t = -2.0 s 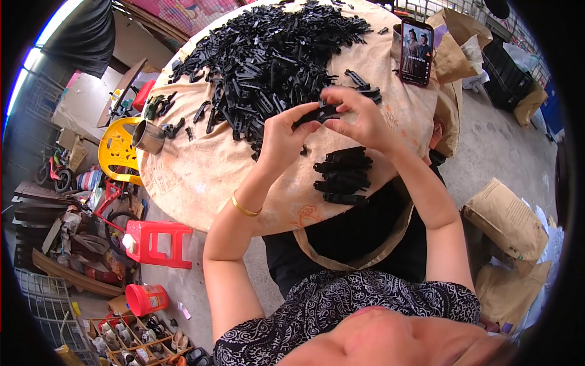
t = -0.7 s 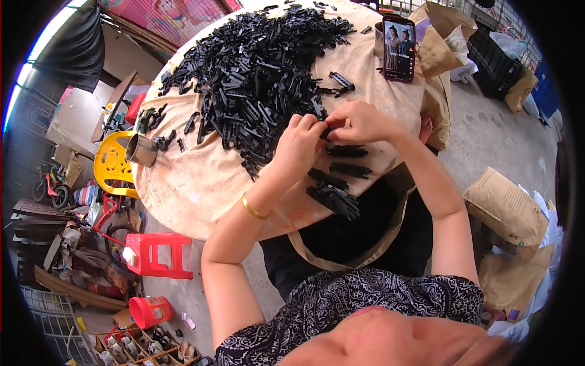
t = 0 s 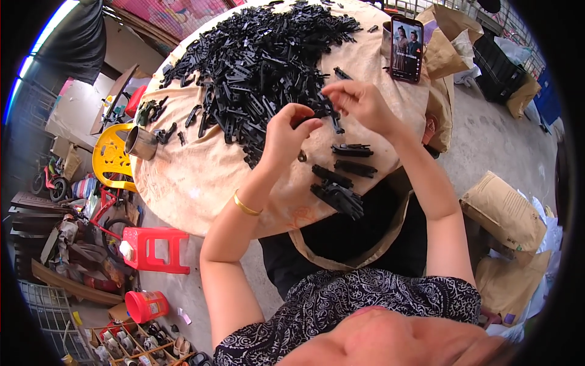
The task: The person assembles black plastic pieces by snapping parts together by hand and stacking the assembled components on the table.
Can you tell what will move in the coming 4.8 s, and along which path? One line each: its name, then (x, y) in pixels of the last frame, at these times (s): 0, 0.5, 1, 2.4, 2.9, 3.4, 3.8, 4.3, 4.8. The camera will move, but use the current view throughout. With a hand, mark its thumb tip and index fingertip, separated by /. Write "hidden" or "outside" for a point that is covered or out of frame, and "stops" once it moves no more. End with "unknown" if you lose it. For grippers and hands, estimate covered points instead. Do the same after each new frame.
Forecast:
black plastic clip: (303, 120) (311, 116) (320, 123) (357, 151) (357, 151) (357, 151) (357, 151) hidden hidden
black plastic clip: hidden hidden hidden hidden (325, 116) (330, 122) (332, 125) (360, 154) (363, 159)
left hand: (316, 120)/(309, 111) (315, 125)/(313, 105) (317, 133)/(317, 114) (334, 117)/(350, 114) (317, 112)/(322, 109) (322, 129)/(326, 112) (327, 130)/(330, 111) (353, 160)/(356, 149) (301, 113)/(307, 115)
right hand: (331, 96)/(325, 94) (326, 119)/(327, 101) (333, 134)/(332, 114) (351, 92)/(347, 75) (332, 115)/(329, 108) (334, 136)/(332, 114) (339, 135)/(339, 116) (348, 74)/(353, 65) (322, 122)/(316, 109)

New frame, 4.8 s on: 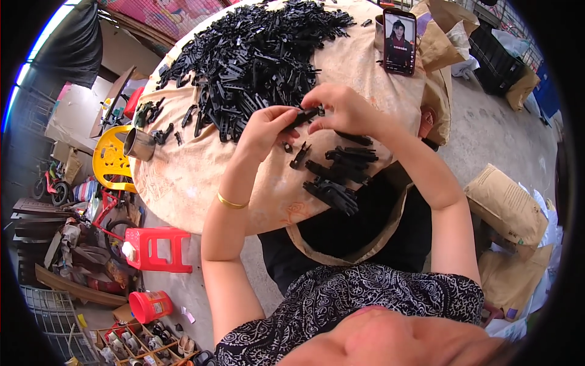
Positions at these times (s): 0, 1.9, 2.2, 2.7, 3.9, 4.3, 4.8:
black plastic clip: (304, 116) (316, 116) (333, 143) (342, 147) (342, 147) (342, 147) hidden
black plastic clip: hidden hidden hidden (291, 109) (311, 108) (310, 115) hidden
bunch of black plastic clips: (340, 178) (340, 178) (340, 178) (340, 178) (340, 178) (340, 178) (332, 204)
left hand: (294, 110)/(301, 112) (313, 125)/(315, 106) (330, 150)/(335, 136) (291, 115)/(291, 104) (307, 115)/(305, 104) (310, 125)/(307, 109) (239, 132)/(241, 120)
right hand: (315, 117)/(309, 105) (328, 124)/(327, 109) (334, 104)/(337, 83) (308, 107)/(306, 105) (319, 117)/(318, 102) (321, 123)/(319, 109) (356, 192)/(347, 179)

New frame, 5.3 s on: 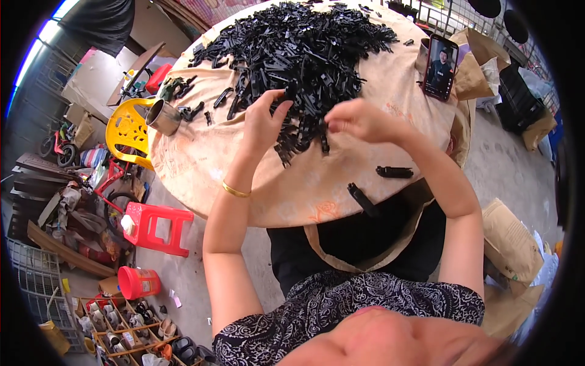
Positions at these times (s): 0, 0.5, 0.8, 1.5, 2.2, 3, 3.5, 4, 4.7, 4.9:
black plastic clip: (395, 172) (395, 172) (395, 172) (395, 172) (399, 189) hidden hidden hidden hidden hidden
black plastic clip: (287, 95) (293, 109) (301, 109) (311, 115) (315, 178) stops
black plastic clip: hidden hidden hidden hidden (309, 98) (318, 110) (316, 117) (337, 175) stops
left hand: (288, 103)/(283, 91) (306, 115)/(301, 100) (306, 117)/(305, 97) (305, 121)/(307, 108) (303, 110)/(300, 103) (307, 116)/(306, 107) (309, 126)/(306, 113) (303, 111)/(299, 107) (309, 125)/(301, 113) (311, 119)/(296, 111)
right hand: (331, 126)/(327, 124) (314, 108)/(308, 102) (316, 112)/(313, 100) (321, 119)/(322, 111) (327, 136)/(318, 131) (319, 119)/(316, 99) (325, 123)/(320, 113) (332, 151)/(325, 146) (326, 92)/(325, 84) (325, 97)/(321, 92)

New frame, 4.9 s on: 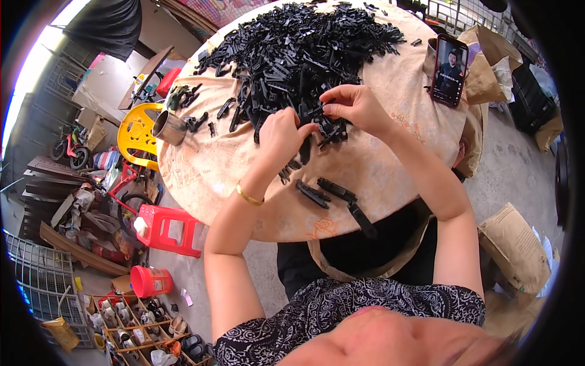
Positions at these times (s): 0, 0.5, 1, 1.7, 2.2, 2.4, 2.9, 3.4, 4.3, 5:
black plastic clip: (300, 126) (306, 111) (314, 116) (335, 159) (353, 179) stops
black plastic clip: hidden hidden hidden hidden hidden hidden (303, 123) (316, 114) (318, 115) (352, 169)
left hand: (313, 130)/(298, 122) (309, 120)/(308, 99) (311, 127)/(306, 106) (332, 168)/(336, 150) (308, 143)/(296, 142) (309, 143)/(303, 136) (296, 120)/(295, 118) (310, 117)/(307, 105) (312, 124)/(309, 112) (325, 128)/(331, 121)
right hand: (325, 108)/(321, 102) (323, 116)/(318, 108) (319, 119)/(316, 101) (332, 123)/(329, 116) (338, 113)/(328, 100) (330, 105)/(327, 98) (320, 128)/(318, 117) (323, 118)/(322, 101) (325, 126)/(322, 108) (348, 109)/(343, 95)

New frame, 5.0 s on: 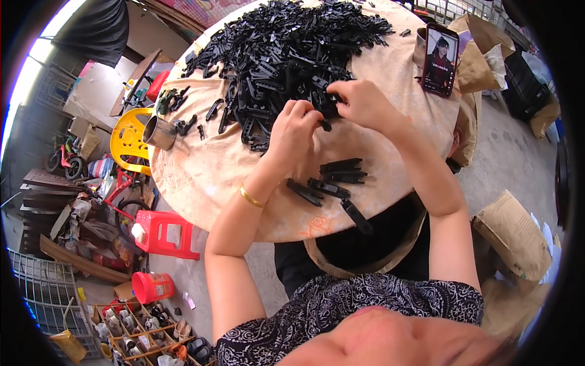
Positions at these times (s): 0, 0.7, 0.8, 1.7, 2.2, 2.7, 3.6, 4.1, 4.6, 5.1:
black plastic clip: (324, 124) (297, 103) (300, 105) (309, 109) (336, 159) (341, 167) (341, 167) (341, 167) hidden hidden
black plastic clip: hidden hidden hidden hidden hidden (293, 120) (309, 112) (307, 112) (340, 156) (354, 159)
left hand: (315, 125)/(320, 118) (294, 108)/(290, 91) (297, 109)/(291, 93) (303, 114)/(296, 104) (333, 174)/(330, 155) (290, 123)/(287, 116) (302, 116)/(298, 104) (303, 119)/(299, 106) (335, 164)/(338, 151) (256, 112)/(260, 102)
right hand: (337, 105)/(331, 91) (313, 110)/(309, 103) (314, 111)/(310, 101) (316, 118)/(313, 105) (331, 106)/(328, 97) (327, 101)/(326, 96) (316, 119)/(311, 105) (315, 121)/(314, 105) (327, 107)/(323, 97) (339, 106)/(336, 104)

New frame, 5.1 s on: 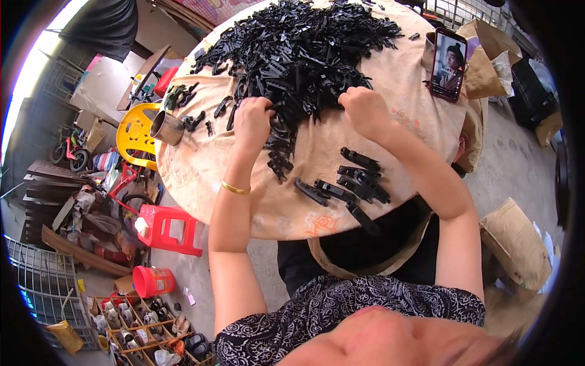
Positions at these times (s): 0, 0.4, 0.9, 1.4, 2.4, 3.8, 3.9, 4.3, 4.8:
black plastic clip: (271, 112) (304, 110) (313, 113) (322, 112) (332, 163) (332, 163) (332, 163) (332, 163) hidden
black plastic clip: hidden hidden hidden hidden hidden (322, 106) (320, 109) (321, 111) (348, 151)
left hand: (266, 110)/(270, 100) (289, 98)/(300, 99) (317, 119)/(314, 105) (314, 120)/(313, 108) (294, 104)/(299, 93) (314, 113)/(313, 101) (313, 116)/(312, 104) (317, 119)/(315, 106) (342, 164)/(346, 146)
right hand: (348, 107)/(346, 105) (333, 101)/(326, 98) (333, 104)/(329, 102) (326, 127)/(321, 101) (330, 120)/(322, 105) (327, 107)/(326, 82) (326, 120)/(322, 98) (330, 117)/(327, 103) (339, 94)/(342, 91)

